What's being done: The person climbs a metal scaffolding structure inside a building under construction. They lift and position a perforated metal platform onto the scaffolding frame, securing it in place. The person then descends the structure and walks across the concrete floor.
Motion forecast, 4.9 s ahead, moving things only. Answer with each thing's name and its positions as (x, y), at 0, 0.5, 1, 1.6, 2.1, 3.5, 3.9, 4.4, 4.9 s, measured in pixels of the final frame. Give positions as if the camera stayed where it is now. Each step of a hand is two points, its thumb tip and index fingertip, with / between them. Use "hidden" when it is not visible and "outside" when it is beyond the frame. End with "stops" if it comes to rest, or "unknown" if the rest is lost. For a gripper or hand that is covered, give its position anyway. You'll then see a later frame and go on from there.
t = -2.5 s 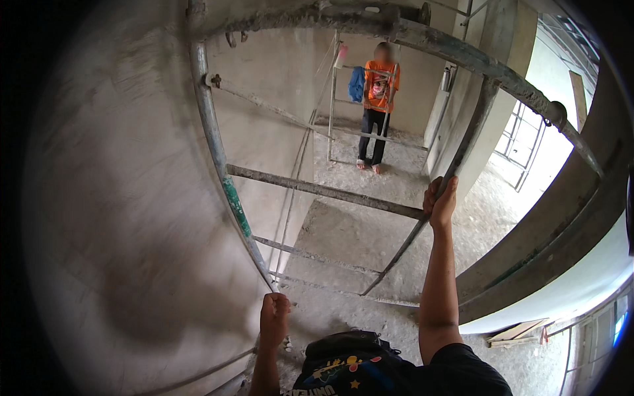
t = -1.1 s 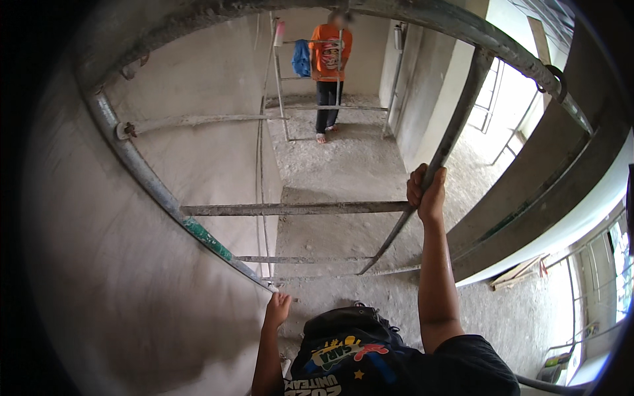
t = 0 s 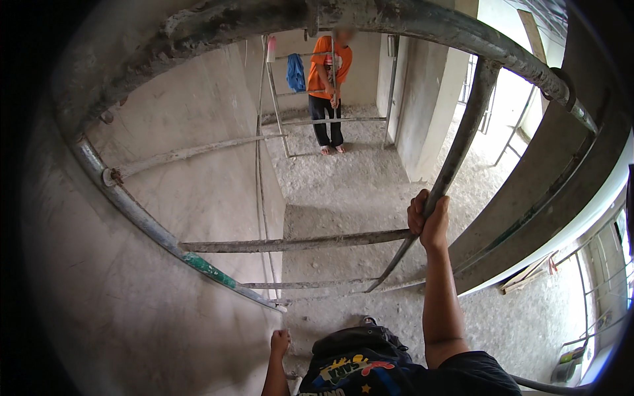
metal scaffolding frame with platforms: (401, 235) (405, 235) (395, 238) (393, 236) (393, 228) (404, 233) (403, 231) (423, 240) (454, 247)
left hand: (288, 329)/(287, 333) (350, 272)/(342, 254) (412, 244)/(411, 240) (419, 241)/(418, 241) (421, 232)/(422, 233) (286, 95)/(264, 70) (276, 106)/(249, 82) (469, 134)/(449, 125) (433, 117)/(426, 148)
right hand: (452, 196)/(422, 211) (452, 207)/(420, 214) (450, 202)/(417, 216) (453, 194)/(422, 210) (455, 184)/(425, 199) (428, 185)/(405, 202) (430, 181)/(409, 200) (444, 196)/(441, 190) (583, 106)/(584, 99)

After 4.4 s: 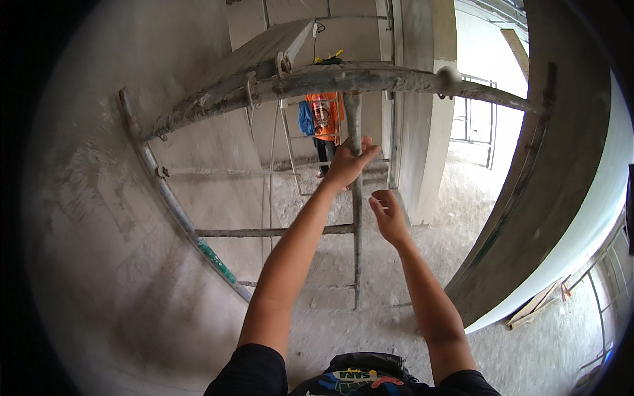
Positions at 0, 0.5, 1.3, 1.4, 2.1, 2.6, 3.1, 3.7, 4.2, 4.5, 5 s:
left hand: (375, 145)/(369, 144) (355, 140)/(349, 162) (348, 142)/(343, 161) stops
right hand: (375, 198)/(376, 196) (501, 91)/(502, 85) (483, 76)/(486, 94) (483, 77)/(486, 93) (482, 78)/(482, 80) (482, 78)/(478, 64) (482, 78)/(481, 78) (485, 76)/(486, 92) (485, 75)/(486, 92) (484, 75)/(486, 91) (484, 77)/(484, 87)

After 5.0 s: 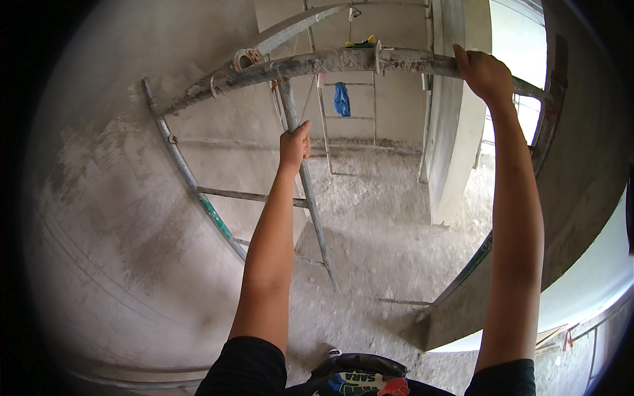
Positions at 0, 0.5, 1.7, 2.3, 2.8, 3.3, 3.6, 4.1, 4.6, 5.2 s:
left hand: (308, 122)/(298, 142) (308, 122)/(297, 142) (310, 125)/(300, 143) (310, 124)/(304, 139) (309, 122)/(303, 136) (246, 243)/(241, 238) (212, 235)/(212, 235) (200, 204)/(217, 201) (204, 195)/(216, 192) (205, 192)/(216, 189)
right hand: (456, 50)/(468, 65) (455, 51)/(469, 62) (459, 52)/(468, 73) (457, 52)/(465, 74) (457, 48)/(467, 68) (451, 131)/(441, 123) (373, 160)/(380, 150) (348, 105)/(347, 108) (318, 100)/(311, 108) (327, 100)/(311, 105)

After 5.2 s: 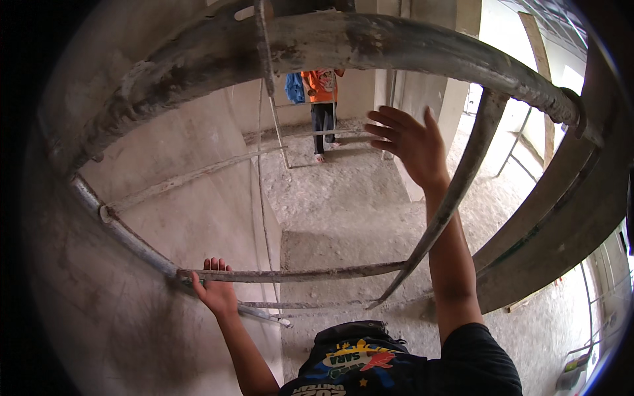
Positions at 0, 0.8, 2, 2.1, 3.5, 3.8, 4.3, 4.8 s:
metal scaffolding frame with platforms: (401, 266) (400, 268) (402, 249) (402, 247) (407, 225) (415, 225) (402, 198) (403, 180)
left hand: (193, 272)/(207, 261) (193, 262)/(202, 280) (193, 258)/(203, 275) (193, 257)/(203, 274) (214, 262)/(222, 274) (232, 277)/(243, 285) (236, 270)/(248, 279) (219, 260)/(233, 270)
right hand: (431, 110)/(382, 109) (468, 219)/(434, 220) (469, 190)/(434, 199) (469, 188)/(433, 197) (438, 178)/(421, 188) (459, 180)/(434, 188) (442, 146)/(418, 155) (446, 117)/(421, 131)

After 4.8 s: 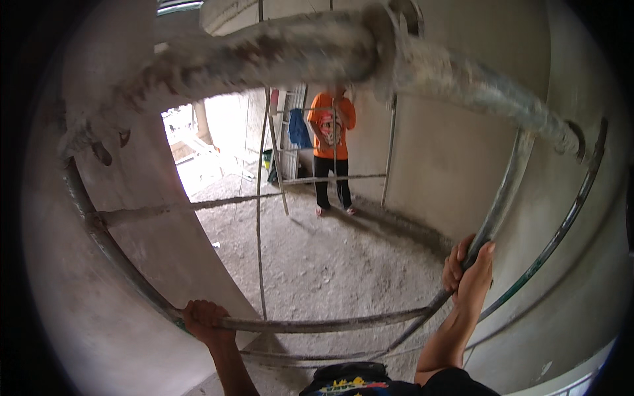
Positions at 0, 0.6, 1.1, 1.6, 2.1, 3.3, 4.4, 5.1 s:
metal scaffolding frame with platforms: (422, 312) (455, 287) (454, 283) (463, 267) (478, 262) (478, 254) (479, 266) (377, 104)
left hand: (188, 301)/(196, 318) (188, 304)/(198, 322) (188, 306)/(198, 325) (197, 298)/(207, 318) (236, 301)/(247, 322) (246, 318)/(257, 342) (246, 338)/(260, 354) (203, 368)/(188, 353)
right hand: (501, 239)/(465, 254) (509, 211)/(476, 230) (505, 213)/(473, 235) (513, 203)/(481, 222) (515, 202)/(492, 219) (520, 186)/(498, 205) (512, 201)/(492, 220) (512, 201)/(494, 222)

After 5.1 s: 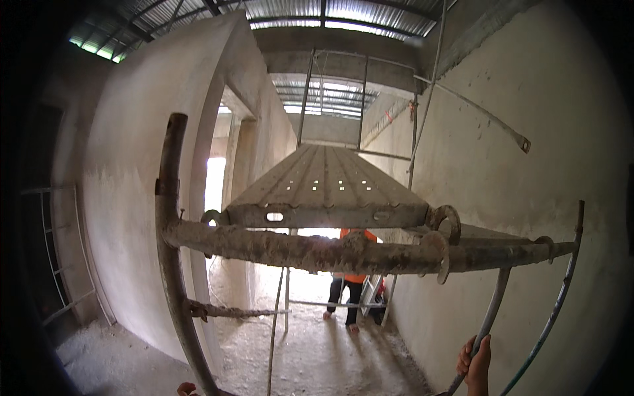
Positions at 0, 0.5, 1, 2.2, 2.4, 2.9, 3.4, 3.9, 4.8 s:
metal scaffolding frame with platforms: (367, 257) (369, 254) (366, 253) (366, 251) (364, 251) (364, 250) (363, 250) (365, 251) (393, 256)
left hand: outside/(192, 386) (195, 387)/(219, 395) (197, 387)/(220, 395) (197, 387)/(220, 395) (198, 386)/outside (198, 386)/(220, 392) (200, 385)/(221, 391) (204, 385)/(225, 389) (237, 395)/outside

